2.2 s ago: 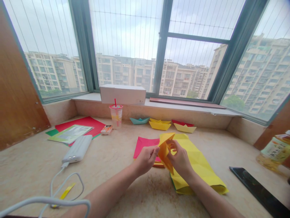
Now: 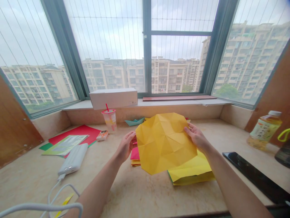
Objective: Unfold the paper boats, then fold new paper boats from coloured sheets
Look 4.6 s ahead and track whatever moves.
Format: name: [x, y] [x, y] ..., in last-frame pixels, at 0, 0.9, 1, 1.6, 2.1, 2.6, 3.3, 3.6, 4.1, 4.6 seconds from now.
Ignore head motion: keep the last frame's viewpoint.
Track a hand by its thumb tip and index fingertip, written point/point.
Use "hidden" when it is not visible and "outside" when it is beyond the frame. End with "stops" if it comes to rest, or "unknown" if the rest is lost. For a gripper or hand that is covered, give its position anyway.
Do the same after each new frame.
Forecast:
golden-yellow origami paper: [165, 142] [158, 153] [158, 154] [161, 150] [171, 136] [169, 135] [154, 125] [157, 123] stops
left hand: [137, 134]/[140, 135] [136, 133]/[136, 134] [137, 133]/[137, 135] [133, 132]/[133, 133] [147, 142]/[148, 143] [152, 153]/[156, 150] [141, 135]/[141, 137] [139, 135]/[140, 136] stops
right hand: [183, 128]/[180, 124] [181, 131]/[177, 138] [180, 130]/[175, 138] [182, 128]/[180, 127] [190, 124]/[188, 123] [188, 125]/[186, 124] [177, 139]/[173, 127] [179, 133]/[176, 131] [181, 129]/[180, 129] [181, 131]/[180, 126]

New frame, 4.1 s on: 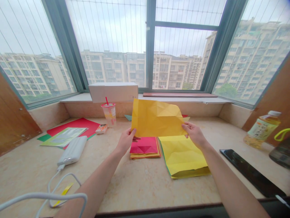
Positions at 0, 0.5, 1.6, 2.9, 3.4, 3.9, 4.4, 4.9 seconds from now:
golden-yellow origami paper: [158, 119] [157, 118] [161, 119] [161, 120] [161, 121] [160, 121] [161, 123] [162, 125]
left hand: [138, 129]/[139, 130] [138, 129]/[139, 130] [146, 137]/[146, 132] [141, 132]/[141, 129] [140, 132]/[140, 130] [138, 131]/[139, 129] stops
right hand: [181, 125]/[180, 125] [181, 127]/[179, 122] [187, 122]/[188, 120] [185, 122]/[179, 122] [184, 124]/[178, 124] [183, 124]/[179, 123] [182, 126]/[180, 119] [183, 125]/[182, 119]

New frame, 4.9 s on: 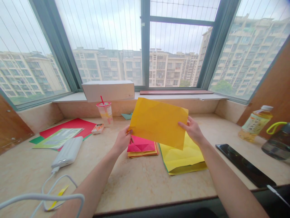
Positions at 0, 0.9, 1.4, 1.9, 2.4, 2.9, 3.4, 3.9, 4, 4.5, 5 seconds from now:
golden-yellow origami paper: [159, 123] [156, 118] [162, 112] [175, 120] [176, 145] stops
plastic drink cup with red lid and straw: [105, 113] [105, 113] [105, 113] [105, 113] [105, 113] [105, 113] [105, 114] [105, 113] [107, 112] [140, 128] [156, 163]
left hand: [134, 131]/[137, 128] [134, 131]/[135, 129] [147, 135]/[146, 131] [148, 137]/[150, 151] [148, 143]/[144, 153] [141, 138]/[139, 147] [111, 116]/[95, 113] [112, 114]/[101, 113] [113, 113]/[102, 110] [146, 138]/[138, 128] [148, 178]/[148, 153]
right hand: [179, 123]/[179, 116] [190, 115]/[181, 115] [166, 132]/[162, 138] [186, 122]/[184, 120] [191, 132]/[193, 127] [161, 145]/[161, 136] stops

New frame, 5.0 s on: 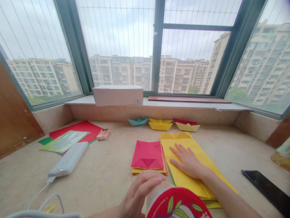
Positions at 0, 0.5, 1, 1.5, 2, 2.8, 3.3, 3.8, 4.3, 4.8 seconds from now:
plastic drink cup with red lid and straw: [172, 205] [167, 209] [164, 206] [164, 204] [163, 204] [170, 203] [164, 203] [164, 202] [163, 203] [165, 202]
left hand: outside/[159, 181] outside/[161, 190] outside/[155, 188] outside/[156, 188] outside/[155, 190] outside/[157, 181] outside/[156, 188] outside/[155, 189] outside/[155, 189] outside/[152, 184]

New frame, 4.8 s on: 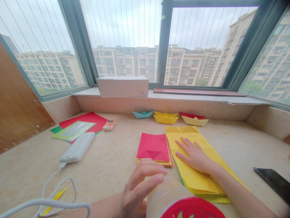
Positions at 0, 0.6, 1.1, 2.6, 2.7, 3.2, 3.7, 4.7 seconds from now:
plastic drink cup with red lid and straw: [179, 202] [185, 202] [174, 204] [173, 203] [172, 203] [172, 201] [149, 143] [117, 114]
left hand: [158, 214]/[161, 178] outside/[166, 175] outside/[164, 184] [159, 215]/[164, 184] [156, 211]/[162, 183] [158, 211]/[160, 182] [155, 156]/[145, 142] [123, 117]/[113, 114]

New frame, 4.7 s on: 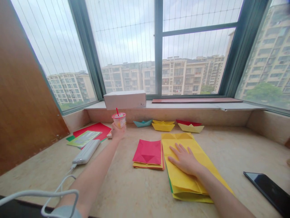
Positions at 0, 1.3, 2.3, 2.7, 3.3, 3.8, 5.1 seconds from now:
pale yellow paper boat: [190, 128] [190, 128] [190, 128] [185, 128] [188, 125] [156, 136] [157, 150]
left hand: [125, 126]/[117, 123] [128, 124]/[116, 120] [138, 135]/[139, 137] [145, 144]/[144, 148] [146, 145]/[147, 148] [152, 143]/[155, 137] [154, 144]/[156, 147]

